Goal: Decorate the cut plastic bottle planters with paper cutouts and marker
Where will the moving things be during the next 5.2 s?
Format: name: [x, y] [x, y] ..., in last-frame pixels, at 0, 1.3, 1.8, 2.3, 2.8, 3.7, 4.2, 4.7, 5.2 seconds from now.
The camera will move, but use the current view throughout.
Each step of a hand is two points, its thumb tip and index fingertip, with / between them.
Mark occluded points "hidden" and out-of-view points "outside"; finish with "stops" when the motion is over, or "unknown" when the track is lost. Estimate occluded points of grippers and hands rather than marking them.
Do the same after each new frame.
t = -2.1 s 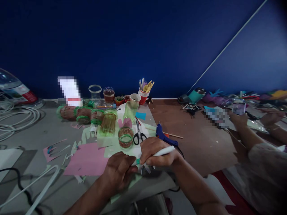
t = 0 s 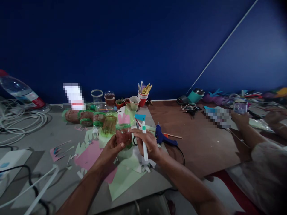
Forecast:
white marker with green collar: [145, 141] [152, 144] [147, 145] [143, 147] [142, 147] [145, 145] stops
right hand: [138, 140]/[133, 137] [149, 144]/[140, 132] [139, 142]/[133, 140] [135, 143]/[130, 141] [134, 142]/[129, 141] [138, 141]/[132, 138] [135, 141]/[130, 138] [135, 140]/[131, 138] [137, 139]/[131, 137]

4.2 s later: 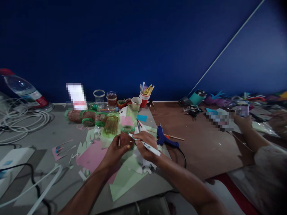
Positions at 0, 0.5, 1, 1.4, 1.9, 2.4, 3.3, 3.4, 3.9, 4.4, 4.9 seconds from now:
right hand: [137, 141]/[132, 138] [138, 141]/[133, 138] [139, 140]/[134, 138] [139, 139]/[134, 137] [139, 139]/[134, 138] [139, 139]/[134, 137] [139, 138]/[134, 136] [139, 138]/[134, 136] [139, 139]/[134, 137] [140, 139]/[135, 137] [142, 136]/[138, 135]

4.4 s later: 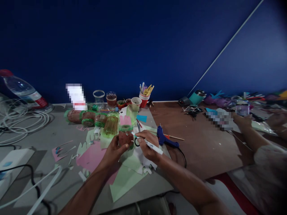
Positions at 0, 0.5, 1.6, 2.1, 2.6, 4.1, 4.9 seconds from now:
white marker with green collar: [148, 144] [149, 142] [152, 141] [151, 139] [151, 136] [144, 144] [143, 141]
brown bottle planter with green rim and pink paper cutout: [126, 136] [126, 136] [126, 136] [126, 136] [126, 136] [129, 139] [131, 141]
left hand: [129, 143]/[126, 135] [129, 143]/[127, 134] [128, 143]/[127, 133] [129, 143]/[127, 134] [128, 143]/[126, 133] [132, 147]/[129, 136] [133, 149]/[130, 139]
right hand: [140, 139]/[135, 137] [142, 137]/[138, 136] [144, 136]/[140, 135] [143, 135]/[139, 135] [143, 133]/[140, 133] [137, 139]/[132, 137] [137, 137]/[136, 137]

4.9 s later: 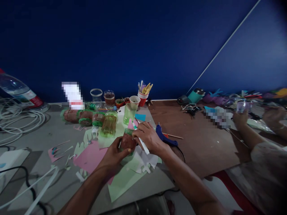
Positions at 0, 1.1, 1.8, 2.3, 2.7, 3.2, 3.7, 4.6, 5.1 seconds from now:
white marker with green collar: [141, 140] [148, 134] [146, 135] [144, 135] [143, 136] [143, 139] [144, 138] [145, 141] [139, 151]
brown bottle planter with green rim and pink paper cutout: [129, 140] [125, 136] [127, 136] [127, 137] [127, 138] [127, 139] [127, 139] [125, 145] [124, 144]
left hand: [131, 149]/[129, 138] [128, 143]/[125, 134] [129, 145]/[126, 135] [128, 146]/[125, 143] [128, 148]/[122, 136] unknown
right hand: [135, 136]/[135, 137] [143, 129]/[140, 131] [140, 131]/[138, 133] [139, 132]/[137, 133] [137, 134]/[135, 135] [137, 136]/[135, 137] [138, 136]/[136, 137] [138, 138]/[137, 139] [132, 146]/[129, 146]

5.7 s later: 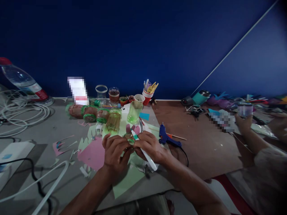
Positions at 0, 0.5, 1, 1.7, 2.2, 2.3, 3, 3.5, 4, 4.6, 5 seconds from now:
white marker with green collar: [144, 151] [143, 150] [143, 152] [163, 136] [159, 124] [159, 123] [154, 137] [141, 150] [148, 134] [160, 132] [149, 147]
brown bottle planter with green rim and pink paper cutout: [129, 142] [128, 141] [128, 141] [130, 143] [130, 143] [130, 143] [130, 143] [129, 143] [129, 140] [128, 136] [127, 135]
left hand: [129, 146]/[131, 146] [127, 147]/[130, 150] [126, 149]/[130, 154] [126, 152]/[128, 157] [117, 133]/[114, 132] [117, 134]/[115, 132] [118, 134]/[118, 131] [120, 136]/[122, 135] [127, 139]/[129, 132] [132, 142]/[129, 138] [131, 141]/[126, 141]
right hand: [136, 146]/[134, 147] [135, 146]/[134, 147] [134, 148]/[135, 148] [154, 130]/[153, 132] [156, 121]/[153, 119] [155, 120]/[153, 117] [146, 136]/[142, 131] [135, 149]/[130, 146] [140, 133]/[137, 131] [154, 131]/[144, 126] [141, 143]/[134, 141]

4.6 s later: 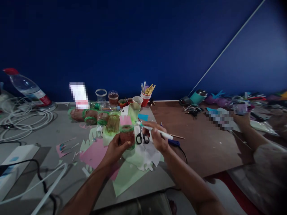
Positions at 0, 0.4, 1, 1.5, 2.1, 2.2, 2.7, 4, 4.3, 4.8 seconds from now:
white marker with green collar: [156, 130] [146, 145] [145, 145] [145, 146] [144, 145] [143, 147] [143, 146] [150, 138] [147, 133] [151, 132]
brown bottle planter with green rim and pink paper cutout: [127, 137] [126, 136] [126, 136] [125, 135] [124, 135] [125, 135] [124, 135] [125, 135] [129, 137] [135, 132]
left hand: [131, 141]/[128, 138] [130, 141]/[125, 141] [130, 141]/[125, 140] [129, 140]/[125, 140] [129, 140]/[124, 139] [129, 140]/[124, 139] [129, 139]/[124, 139] [129, 140]/[126, 136] [133, 143]/[129, 141] [122, 135]/[122, 132]
right hand: [150, 130]/[141, 125] [139, 142]/[132, 140] [139, 141]/[133, 139] [138, 143]/[132, 140] [138, 141]/[132, 139] [137, 143]/[131, 140] [137, 142]/[132, 140] [143, 136]/[141, 127] [141, 131]/[137, 125] [145, 130]/[141, 127]

